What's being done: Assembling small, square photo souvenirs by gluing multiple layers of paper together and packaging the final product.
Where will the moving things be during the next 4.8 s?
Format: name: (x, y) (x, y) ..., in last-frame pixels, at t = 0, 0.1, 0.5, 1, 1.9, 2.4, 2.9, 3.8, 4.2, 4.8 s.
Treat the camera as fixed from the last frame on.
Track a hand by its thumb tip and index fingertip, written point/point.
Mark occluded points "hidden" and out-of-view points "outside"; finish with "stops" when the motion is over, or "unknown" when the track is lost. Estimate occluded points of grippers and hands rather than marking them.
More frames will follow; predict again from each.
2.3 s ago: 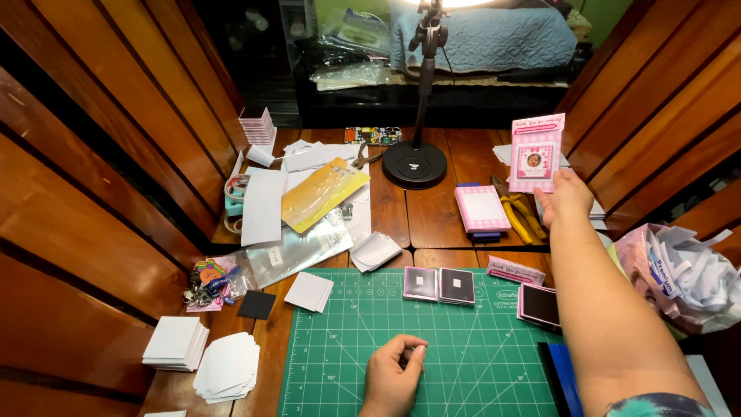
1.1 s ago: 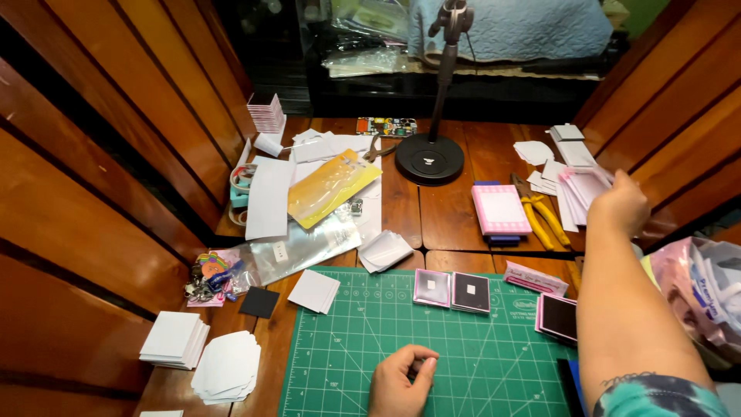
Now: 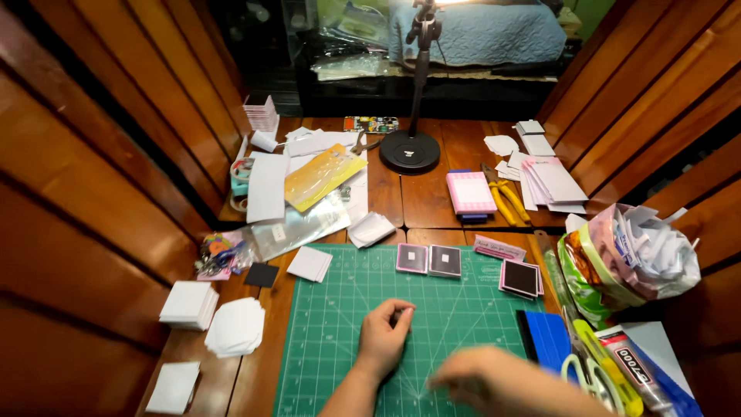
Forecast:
white square card: (309, 263) (309, 263) (309, 263) (309, 263) (319, 272) (381, 339) (383, 367) stops
pink photo sticker with white backing: (235, 326) (235, 326) (235, 326) (235, 326) (235, 326) (235, 326) (256, 320) (255, 297) (383, 324) (442, 327)
left hand: (410, 311)/(414, 311) (413, 308)/(418, 310) (411, 321)/(407, 339) (288, 305)/(291, 295) (334, 276)/(312, 260) (395, 331)/(378, 316) (256, 339)/(250, 321) (262, 322)/(252, 304) (362, 311)/(387, 311) (422, 319)/(429, 330)
right hand: (453, 401)/(432, 387) outside outside outside outside outside outside outside (444, 395)/(443, 381) (427, 351)/(440, 329)

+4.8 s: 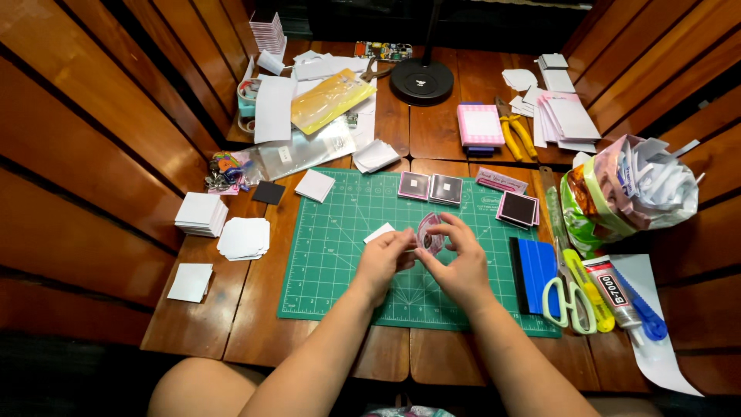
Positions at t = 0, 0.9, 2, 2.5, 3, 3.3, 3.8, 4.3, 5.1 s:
pink photo sticker with white backing: (431, 234) (426, 226) (418, 226) stops

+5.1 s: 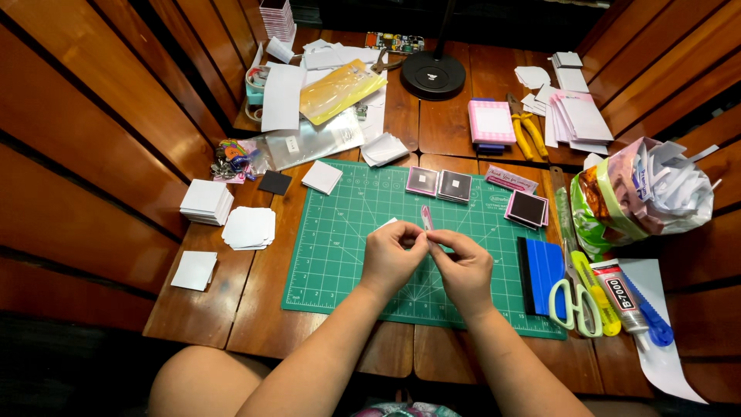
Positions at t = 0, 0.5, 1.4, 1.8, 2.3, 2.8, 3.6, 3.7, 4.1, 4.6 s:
pink photo sticker with white backing: (427, 220) (428, 251) (428, 255) (427, 256) (429, 256) (429, 256) (427, 227) (428, 228) (426, 226) (424, 222)

